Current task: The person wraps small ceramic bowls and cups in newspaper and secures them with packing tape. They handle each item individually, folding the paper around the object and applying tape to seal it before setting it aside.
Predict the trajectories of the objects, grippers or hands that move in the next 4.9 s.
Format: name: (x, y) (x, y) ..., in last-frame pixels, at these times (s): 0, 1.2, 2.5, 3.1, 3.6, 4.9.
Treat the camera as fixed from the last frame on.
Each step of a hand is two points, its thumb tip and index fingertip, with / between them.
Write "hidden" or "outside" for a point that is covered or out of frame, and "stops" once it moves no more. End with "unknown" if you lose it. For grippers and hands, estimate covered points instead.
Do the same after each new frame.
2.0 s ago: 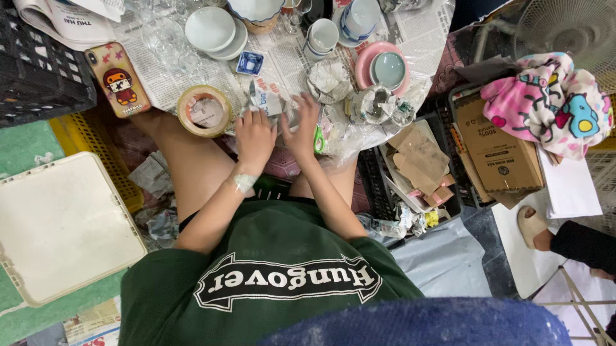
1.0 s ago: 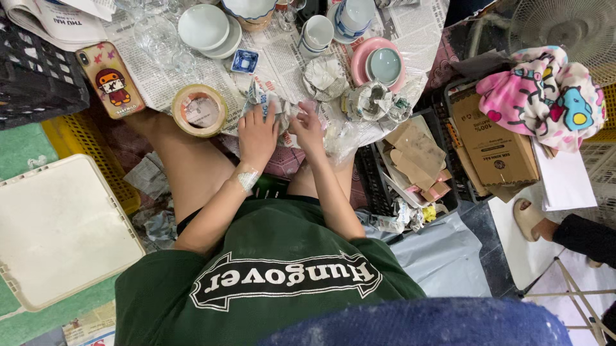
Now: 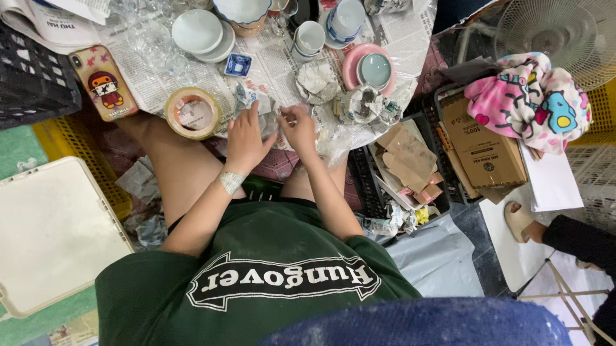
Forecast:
newspaper wrapping sheet: (265, 108) (255, 106) (250, 106) (238, 109) (240, 109) (247, 112)
left hand: (275, 133)/(254, 101) (251, 136)/(248, 113) (250, 112)/(250, 108) (211, 124)/(211, 120) (246, 136)/(247, 130) (244, 137)/(249, 130)
right hand: (279, 116)/(282, 109) (256, 141)/(273, 108) (256, 131)/(264, 102) (251, 129)/(264, 98) (259, 131)/(262, 100) (261, 144)/(254, 122)

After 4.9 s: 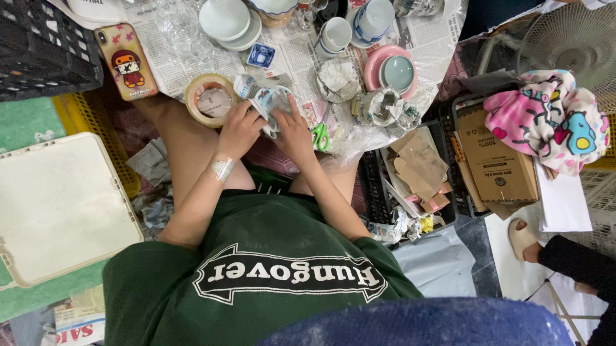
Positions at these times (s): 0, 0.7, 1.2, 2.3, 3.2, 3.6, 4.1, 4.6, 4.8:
newspaper wrapping sheet: (266, 101) (261, 106) (266, 108) (279, 101) (275, 102) (273, 101) (280, 106) (289, 111) (289, 111)
left hand: (261, 126)/(266, 119) (257, 122)/(253, 121) (256, 138)/(250, 133) (275, 131)/(266, 114) (274, 106)/(250, 80) (272, 107)/(266, 84) (273, 106)/(281, 87) stops
right hand: (276, 135)/(272, 112) (280, 141)/(275, 123) (295, 137)/(285, 124) (294, 112)/(300, 91) (291, 97)/(289, 87) (281, 116)/(283, 92) (282, 109)/(286, 84) (310, 104)/(313, 93) (301, 104)/(301, 99)

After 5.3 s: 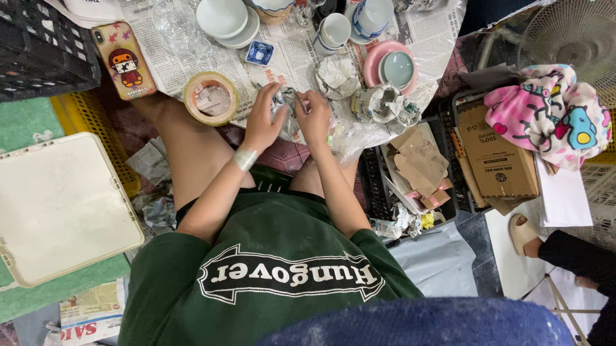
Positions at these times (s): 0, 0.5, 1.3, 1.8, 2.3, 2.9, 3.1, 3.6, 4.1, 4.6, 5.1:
newspaper wrapping sheet: (287, 108) (280, 112) (254, 119) (224, 129) (244, 126) (247, 150) stops
small blue-patterned ceramic bowl: hidden (281, 112) (269, 115) (228, 128) hidden hidden hidden (246, 132) stops
yellowish packing tape roll: (211, 98) (211, 98) (209, 99) (218, 99) (220, 86) (229, 98) (238, 114) (260, 129) (258, 122) (265, 121) (258, 119)
left hand: (286, 106)/(278, 83) (285, 123)/(274, 86) (228, 126)/(221, 112) (213, 110)/(213, 90) (185, 91)/(204, 82) (189, 92)/(210, 103) (201, 101)/(221, 115) (264, 162)/(259, 144) (266, 157)/(268, 138) (255, 117)/(235, 92) (253, 112)/(247, 84)
right hand: (297, 102)/(300, 96) (296, 127)/(296, 108) (292, 144)/(293, 116) (254, 117)/(258, 83) (249, 130)/(260, 93) (255, 131)/(268, 108) (267, 119)/(270, 106) (284, 103)/(267, 108) (271, 119)/(277, 98) (281, 111)/(289, 97) (279, 116)/(284, 101)

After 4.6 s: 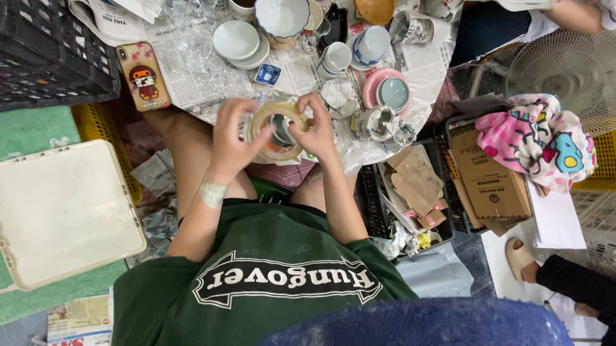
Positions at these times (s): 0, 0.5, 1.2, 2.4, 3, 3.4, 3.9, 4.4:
yellowish packing tape roll: (279, 132) (274, 129) (270, 119) (258, 106) stops
left hand: (271, 127)/(254, 104) (269, 123)/(265, 98) (275, 133)/(260, 107) (273, 134)/(269, 119) (270, 135)/(264, 118) (273, 136)/(265, 122) (276, 135)/(263, 119) (277, 136)/(270, 116)
right hand: (294, 124)/(301, 111) (292, 128)/(298, 114) (286, 123)/(296, 108) (269, 134)/(290, 106) (267, 135)/(293, 102) (268, 136)/(292, 108) (275, 133)/(294, 104) (295, 109)/(295, 107)

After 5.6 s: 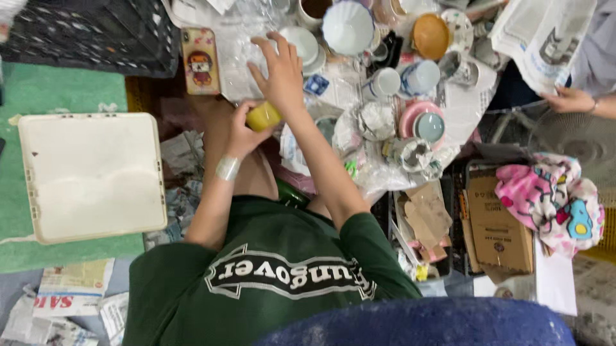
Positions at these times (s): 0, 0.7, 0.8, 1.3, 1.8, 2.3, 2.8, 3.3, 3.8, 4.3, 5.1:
yellowish packing tape roll: (263, 115) (261, 109) (261, 109) (260, 111) (260, 110) (274, 105) (279, 108) (280, 107) (282, 106) (282, 105) (272, 112)
left hand: (276, 125)/(263, 109) (269, 122)/(253, 106) (269, 120)/(254, 104) (273, 119)/(254, 103) (276, 118)/(255, 104) (288, 122)/(271, 102) (292, 128)/(278, 105) (293, 128)/(281, 104) (294, 122)/(280, 92) (294, 119)/(275, 94) (271, 99)/(271, 94)
right hand: (253, 68)/(256, 42) (284, 77)/(287, 69) (293, 61)/(299, 53) (214, 14)/(206, 4) (223, 19)/outside (283, 108)/(289, 98) (292, 112)/(300, 103) (303, 105)/(304, 103) (304, 100)/(301, 99) (286, 126)/(287, 120) (334, 80)/(331, 77)

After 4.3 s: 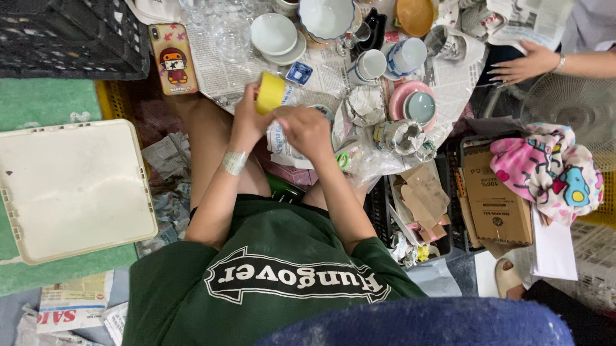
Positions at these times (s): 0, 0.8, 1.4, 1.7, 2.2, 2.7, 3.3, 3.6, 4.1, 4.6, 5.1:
yellowish packing tape roll: (270, 93) (260, 101) (257, 93) (259, 95) (258, 95) (256, 93) (261, 86) (259, 90) (248, 95) (231, 89) (236, 89)
green-handled scissors: (344, 158) (342, 155) (341, 153) (344, 156) (392, 167) (289, 86) (296, 99) (291, 106) (301, 93) (294, 98) (240, 97)
left hand: (285, 107)/(262, 82) (258, 88)/(257, 82) (256, 75)/(253, 72) (261, 70)/(253, 67) (263, 70)/(254, 67) (264, 64)/(260, 61) (238, 60)/(237, 61) (237, 83)/(224, 69) (222, 85)/(218, 82) (255, 93)/(250, 90) (188, 72)/(191, 82)
right hand: (276, 115)/(277, 109) (323, 62)/(320, 59) (335, 154)/(348, 150) (343, 160)/(353, 154) (381, 180)/(394, 155) (298, 107)/(294, 77) (299, 115)/(298, 87) (299, 122)/(297, 94) (309, 111)/(312, 80) (297, 115)/(300, 88) (249, 106)/(249, 95)

